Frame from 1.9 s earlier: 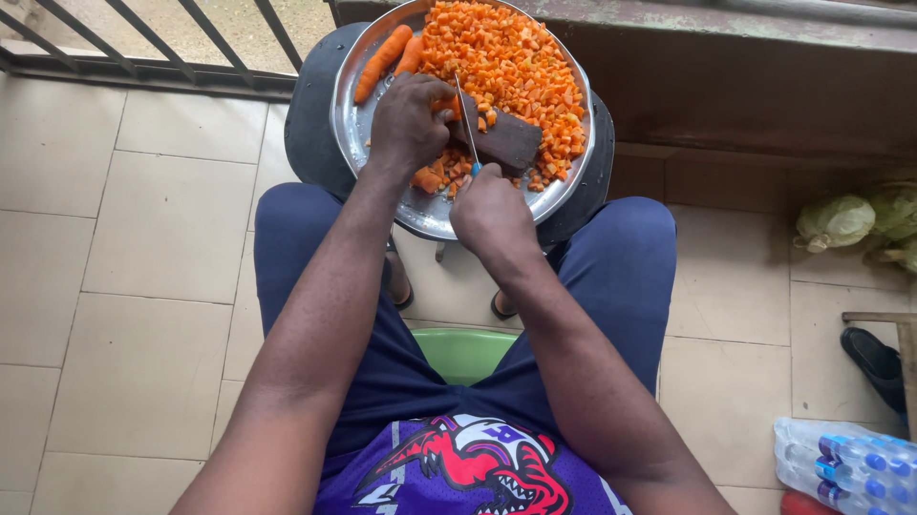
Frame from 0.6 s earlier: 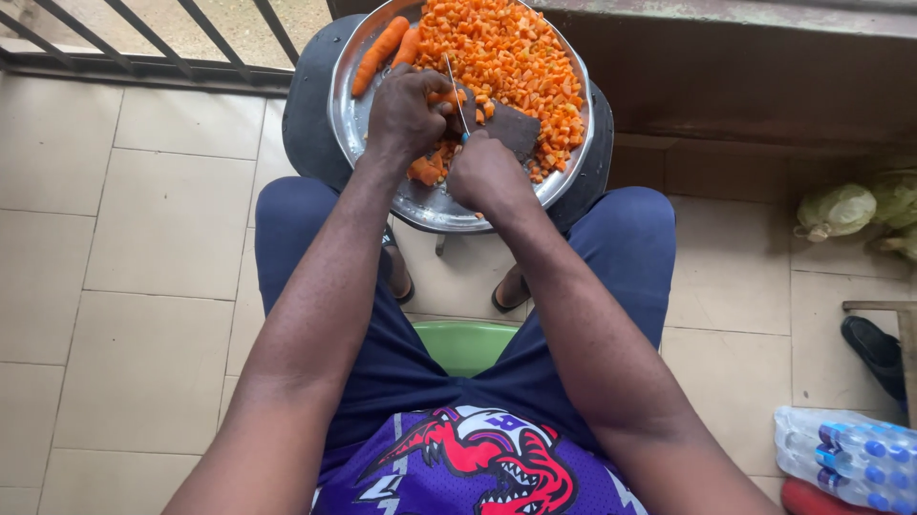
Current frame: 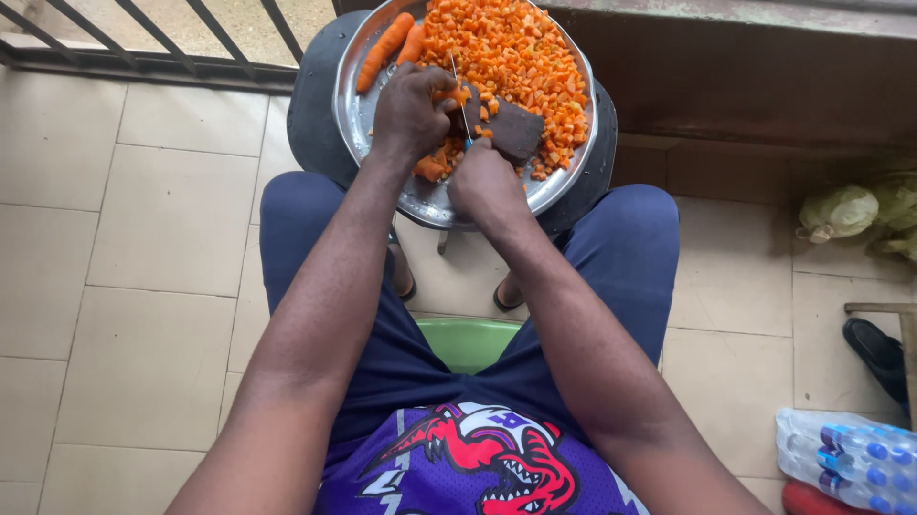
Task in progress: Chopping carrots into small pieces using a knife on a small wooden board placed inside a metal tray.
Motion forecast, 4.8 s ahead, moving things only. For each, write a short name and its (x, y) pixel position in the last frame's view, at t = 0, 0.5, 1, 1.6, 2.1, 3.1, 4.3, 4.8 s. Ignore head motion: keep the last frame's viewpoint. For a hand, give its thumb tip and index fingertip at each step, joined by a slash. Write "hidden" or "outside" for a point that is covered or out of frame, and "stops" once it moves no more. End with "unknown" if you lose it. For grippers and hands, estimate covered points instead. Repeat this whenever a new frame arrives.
small knife with blue handle: (464, 120) (499, 119) (472, 133) (473, 134) (472, 131) (468, 140) (477, 139) (473, 123)
right hand: (464, 165)/(479, 156) (498, 150)/(517, 157) (467, 166)/(490, 172) (468, 168)/(491, 175) (467, 172)/(494, 172) (465, 171)/(485, 176) (477, 169)/(497, 172) (469, 159)/(490, 166)

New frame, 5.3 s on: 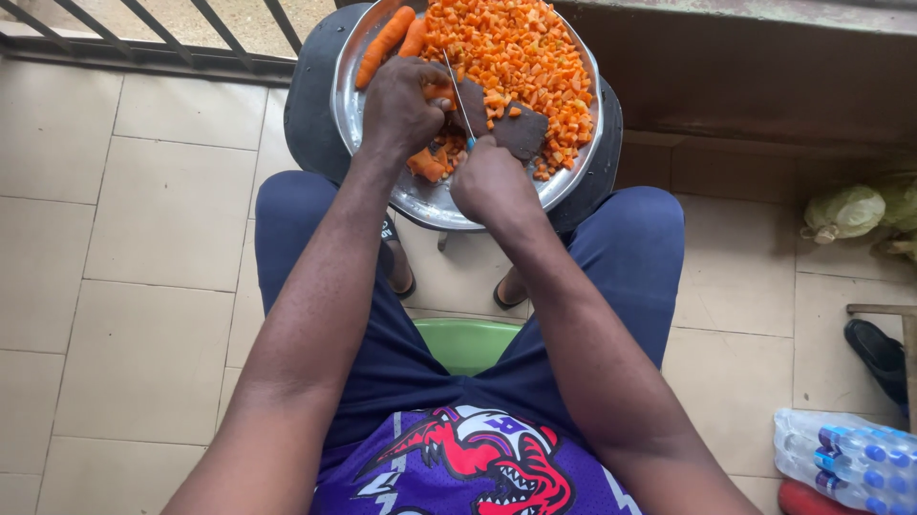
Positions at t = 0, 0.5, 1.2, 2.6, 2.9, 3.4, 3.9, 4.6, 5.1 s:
small knife with blue handle: (466, 119) (459, 110) (463, 130) (514, 140) (523, 113) (484, 131) (488, 115) (484, 112) (476, 126)
right hand: (464, 153)/(486, 156) (454, 148)/(473, 153) (459, 157)/(483, 159) (516, 162)/(536, 186) (519, 141)/(533, 177) (478, 148)/(475, 178) (492, 127)/(478, 162) (481, 139)/(492, 164) (477, 155)/(496, 170)

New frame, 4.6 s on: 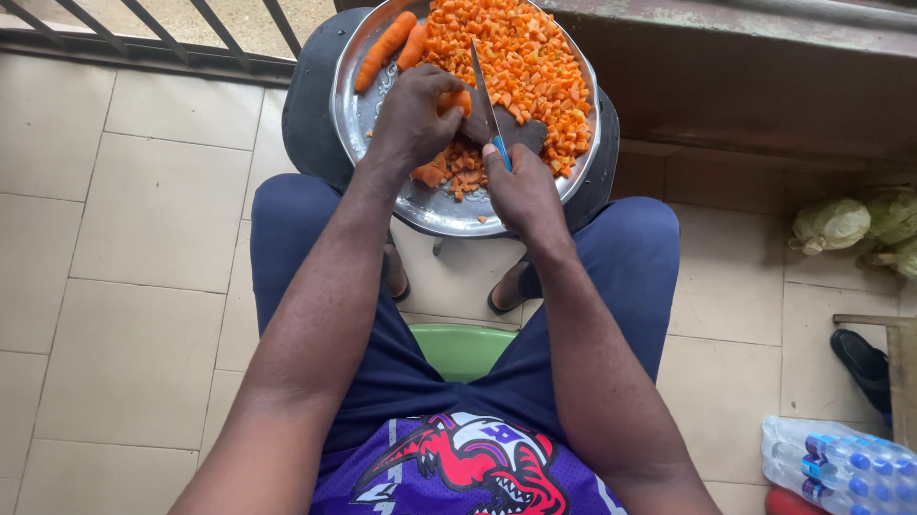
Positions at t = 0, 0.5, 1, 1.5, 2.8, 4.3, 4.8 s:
small knife with blue handle: (491, 119) (483, 133) stops
right hand: (489, 146)/(498, 171) (484, 162)/(502, 177) (480, 159)/(496, 174) (473, 157)/(490, 175) (481, 168)/(503, 183) (478, 155)/(499, 169) (479, 163)/(499, 180)

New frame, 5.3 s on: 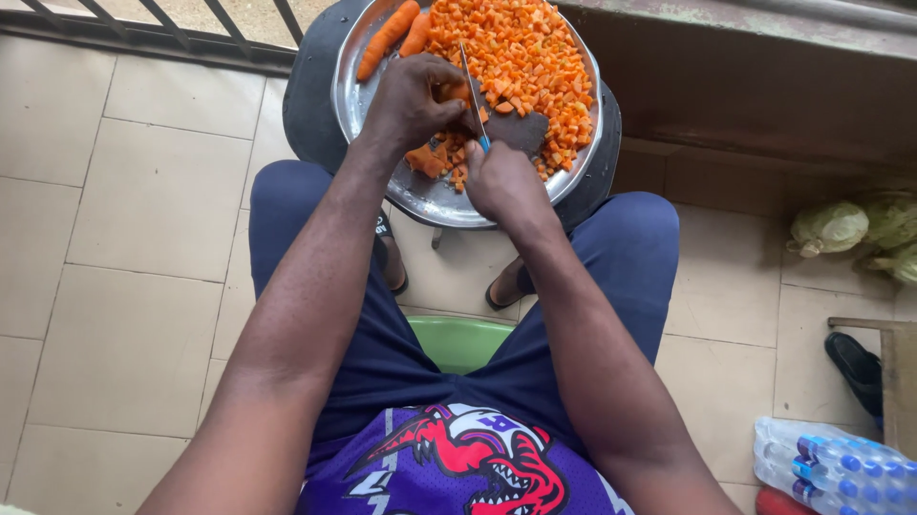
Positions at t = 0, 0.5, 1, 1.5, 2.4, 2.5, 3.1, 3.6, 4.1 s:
small knife with blue handle: (479, 117) (474, 114) (475, 123) (518, 110) (510, 123) (515, 122) (493, 142) (518, 124) (495, 137)
right hand: (472, 135)/(489, 157) (467, 137)/(484, 159) (470, 148)/(486, 170) (512, 134)/(525, 167) (517, 162)/(529, 162) (512, 148)/(524, 181) (488, 159)/(507, 191) (517, 148)/(533, 183) (493, 163)/(506, 189)

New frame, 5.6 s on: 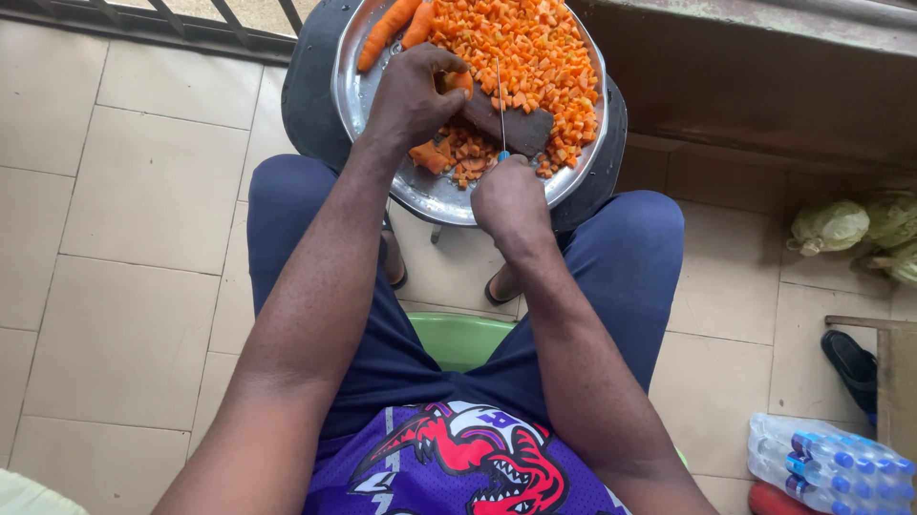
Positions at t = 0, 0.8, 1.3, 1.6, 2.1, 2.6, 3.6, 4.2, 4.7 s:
small knife with blue handle: (503, 132) (508, 116) (481, 130) (476, 128) (481, 128) (501, 129) (513, 78) (488, 102) (482, 118)
thick partly cut carrot piece: (458, 82) (456, 79) (457, 81) (456, 80) (455, 83) (457, 79) (464, 37) (466, 77) (461, 79)
left hand: (465, 91)/(460, 68) (461, 89)/(456, 65) (460, 92)/(458, 67) (461, 89)/(458, 64) (459, 93)/(459, 67) (463, 87)/(460, 61) (446, 45)/(455, 13) (463, 84)/(462, 65) (462, 90)/(461, 69)
right hand: (491, 180)/(516, 174) (496, 144)/(507, 184) (466, 152)/(477, 183) (461, 152)/(466, 184) (481, 160)/(501, 162) (500, 152)/(513, 187) (513, 108)/(499, 147) (487, 129)/(496, 157) (479, 144)/(491, 166)

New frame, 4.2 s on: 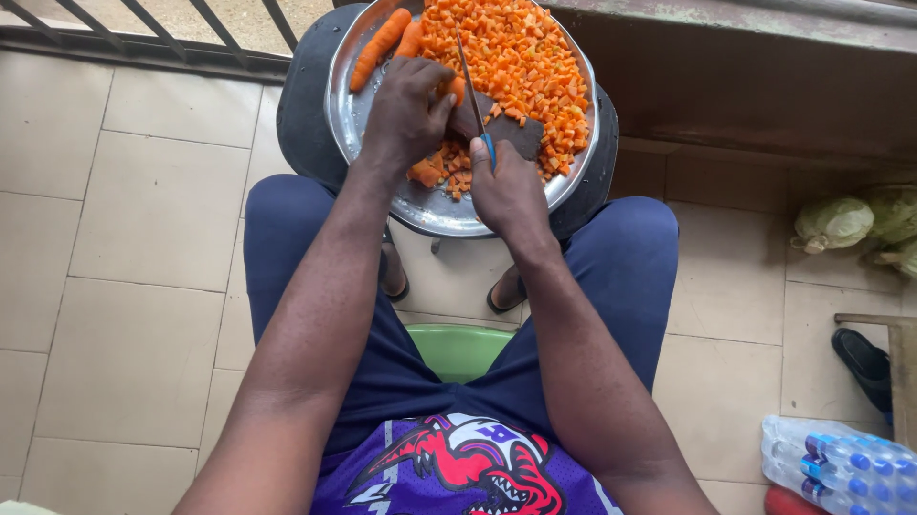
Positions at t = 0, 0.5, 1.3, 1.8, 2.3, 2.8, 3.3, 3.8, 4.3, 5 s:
small knife with blue handle: (477, 112) (472, 128) (464, 104) (477, 138) (467, 122) (469, 135) (471, 143) (496, 124) (488, 132) (493, 117)
left hand: (451, 95)/(449, 77) (451, 101)/(449, 80) (451, 98)/(448, 79) (448, 95)/(447, 77) (447, 98)/(448, 76) (449, 102)/(452, 84) (451, 100)/(448, 81) (452, 100)/(446, 79) (451, 103)/(448, 80) (458, 113)/(458, 90)
right hand: (477, 138)/(488, 165) (469, 153)/(483, 174) (459, 128)/(471, 155) (475, 159)/(487, 189) (465, 145)/(486, 166) (467, 165)/(487, 180) (470, 168)/(486, 188) (499, 142)/(512, 174) (487, 155)/(510, 171) (497, 134)/(509, 157)

